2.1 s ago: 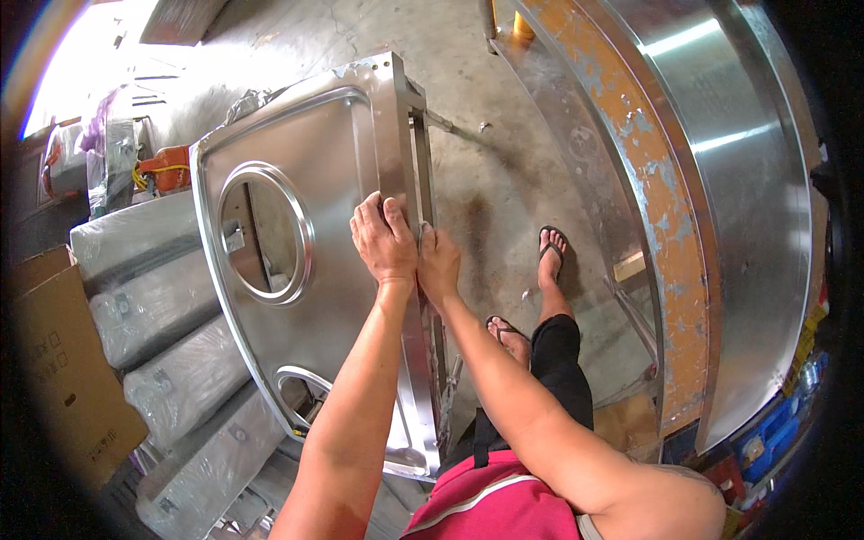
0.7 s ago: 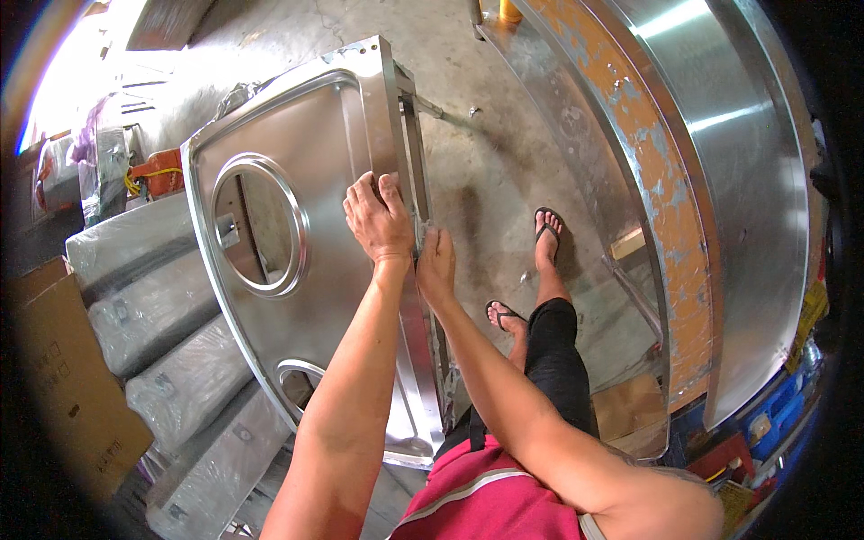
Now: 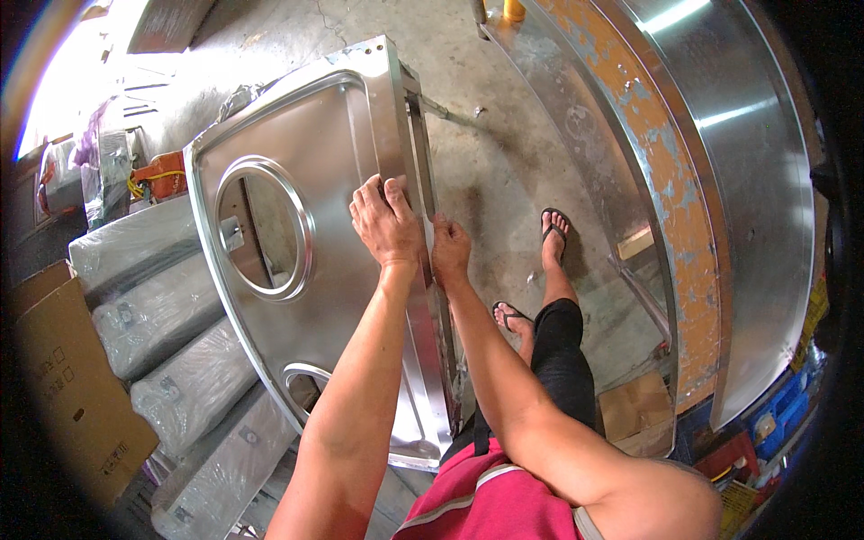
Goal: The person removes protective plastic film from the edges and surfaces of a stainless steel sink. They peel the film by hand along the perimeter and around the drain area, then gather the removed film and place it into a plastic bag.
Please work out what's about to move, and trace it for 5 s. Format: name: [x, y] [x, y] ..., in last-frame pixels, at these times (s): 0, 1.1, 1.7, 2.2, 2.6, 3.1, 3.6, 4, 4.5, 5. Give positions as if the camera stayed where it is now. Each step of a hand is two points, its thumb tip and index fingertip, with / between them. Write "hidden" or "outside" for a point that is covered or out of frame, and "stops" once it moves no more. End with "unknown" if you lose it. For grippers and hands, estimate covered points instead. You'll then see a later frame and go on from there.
crumpled protective plastic film: [432, 250] [429, 243] [451, 250] [439, 310] [440, 286] [478, 322] [448, 353] [455, 342] [440, 329] [437, 315]
left hand: [388, 181]/[377, 180] [391, 182]/[376, 178] [385, 179]/[375, 181] [363, 189]/[357, 181] [419, 342]/[408, 328] [429, 344]/[409, 328] [422, 341]/[404, 328] [421, 339]/[405, 324] stops
right hand: [436, 215]/[431, 236] [416, 203]/[409, 208] [449, 212]/[441, 209] [435, 278]/[425, 284] [432, 258]/[425, 265] [472, 299]/[468, 293] [445, 330]/[443, 330] [457, 308]/[453, 308] [438, 307]/[435, 307] [436, 291]/[428, 298]

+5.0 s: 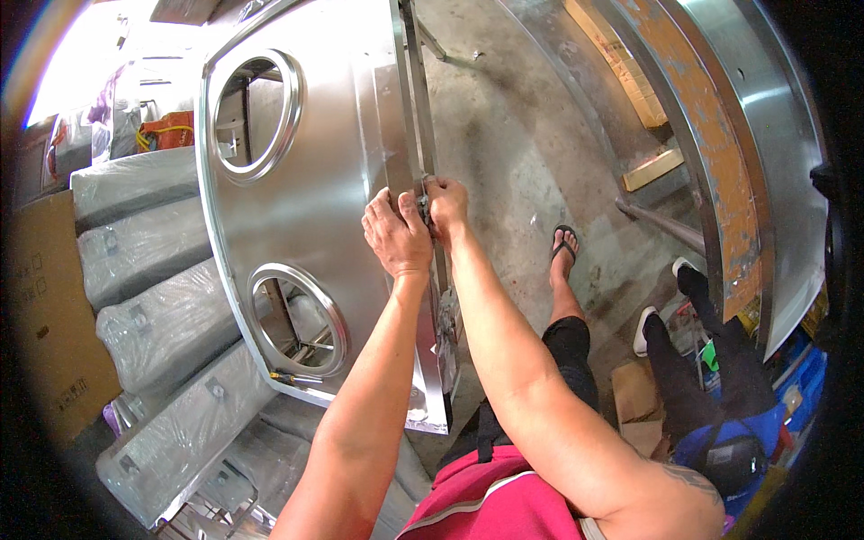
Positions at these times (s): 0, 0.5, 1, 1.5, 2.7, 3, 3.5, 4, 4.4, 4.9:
crumpled protective plastic film: [425, 205] [430, 202] [439, 189] [504, 143] [432, 262] [433, 266] [446, 280] [508, 299] [447, 303] [443, 307]
right hand: [425, 176]/[416, 185] [428, 169]/[420, 174] [437, 154]/[430, 160] [517, 100]/[510, 103] [426, 218]/[418, 224] [430, 223]/[425, 230] [455, 242]/[453, 250] [521, 262]/[512, 259] [434, 263]/[434, 266] [442, 264]/[441, 268]

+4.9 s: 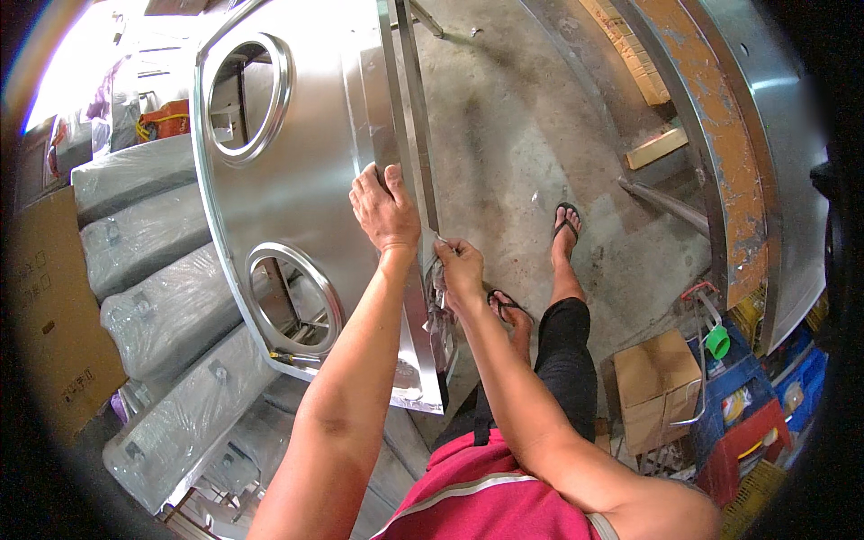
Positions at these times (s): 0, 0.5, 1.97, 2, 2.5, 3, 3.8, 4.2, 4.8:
crumpled protective plastic film: [437, 283] [440, 286] [430, 283] [430, 283] [488, 298] [438, 289] [449, 303] [442, 288] [444, 297]
right hand: [436, 240]/[434, 244] [436, 234]/[432, 238] [413, 234]/[408, 236] [413, 233]/[408, 236] [468, 248]/[463, 255] [430, 276]/[438, 290] [445, 273]/[456, 287] [435, 267]/[442, 277] [441, 266]/[450, 272]

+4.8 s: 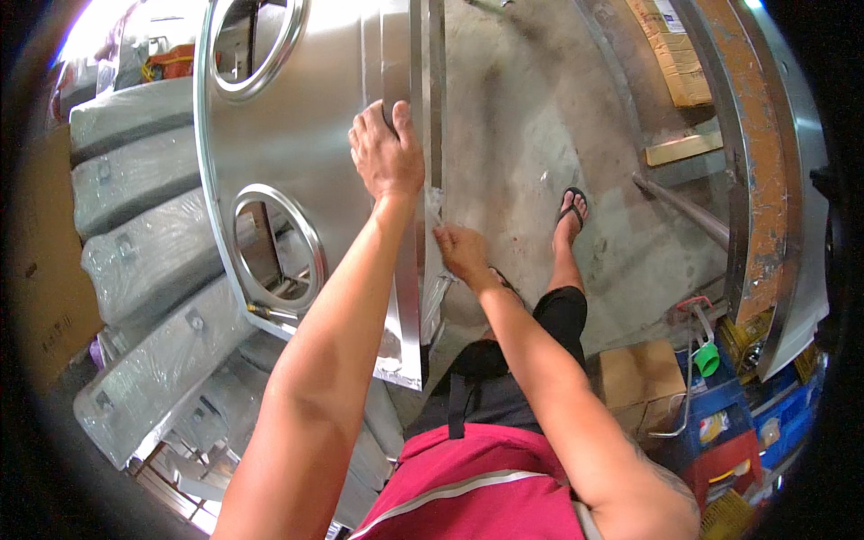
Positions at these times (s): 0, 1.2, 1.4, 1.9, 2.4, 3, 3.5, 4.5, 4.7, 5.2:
crumpled protective plastic film: [437, 263] [447, 230] [444, 227] [454, 264] [434, 200] [436, 204] [455, 232] [437, 328] [436, 328] [421, 316]
left hand: [401, 105]/[381, 107] [420, 244]/[391, 214] [418, 247]/[389, 215] [419, 241]/[390, 214] [420, 245]/[391, 217] [424, 249]/[391, 221] [426, 255]/[392, 225] [418, 255]/[387, 225] [419, 251]/[388, 221] [416, 248]/[383, 219]
right hand: [438, 229]/[447, 237] [438, 247]/[447, 244] [437, 242]/[443, 237] [479, 258]/[477, 249] [440, 203]/[420, 210] [444, 197]/[431, 201] [429, 178]/[433, 187] [436, 279]/[423, 276] [427, 281]/[415, 281] [404, 265]/[398, 266]

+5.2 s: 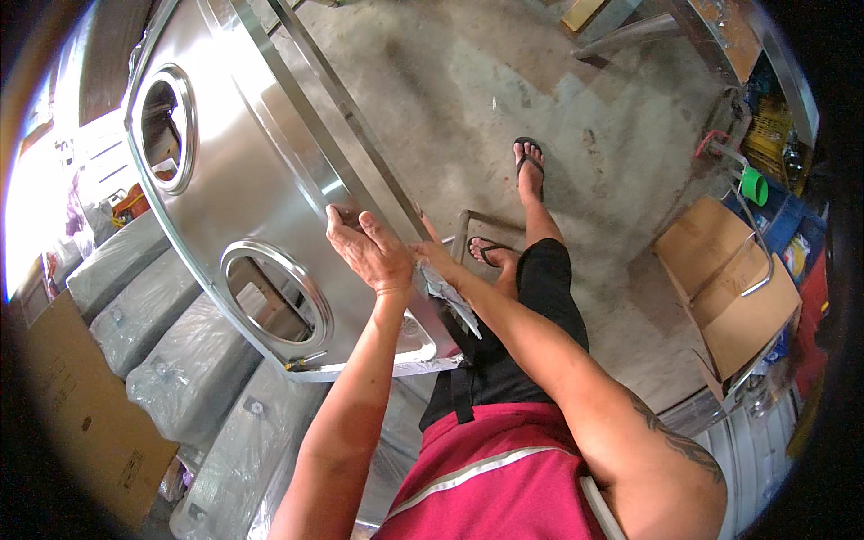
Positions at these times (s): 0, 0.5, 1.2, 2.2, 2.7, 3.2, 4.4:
crumpled protective plastic film: [445, 294] [425, 268] [383, 215] [558, 294] [559, 359] [556, 350] [481, 310]
white protective film strip: [321, 375] [321, 375] [321, 375] [321, 375] [321, 375] [321, 375] [363, 389]
left hand: [367, 212]/[332, 208] [368, 215]/[329, 212] [377, 215]/[336, 212] [370, 207]/[338, 197] [461, 359]/[456, 346] [462, 338]/[460, 332] [451, 345]/[450, 335]
right hand: [402, 253]/[398, 258] [361, 219]/[354, 227] [356, 166]/[351, 182] [550, 249]/[541, 250] [556, 367]/[566, 357] [551, 338]/[556, 334] [462, 317]/[482, 302]

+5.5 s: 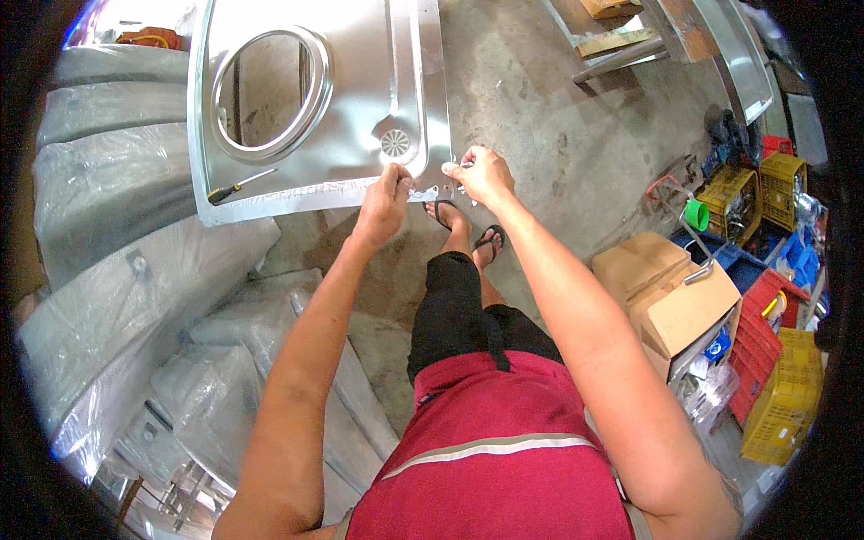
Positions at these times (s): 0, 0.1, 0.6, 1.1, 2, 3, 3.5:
left hand: [408, 182]/[406, 181] [405, 187]/[402, 186] [426, 197]/[423, 194] [425, 195]/[420, 189] [433, 196]/[426, 193] [439, 190]/[431, 189] [370, 199]/[363, 190]

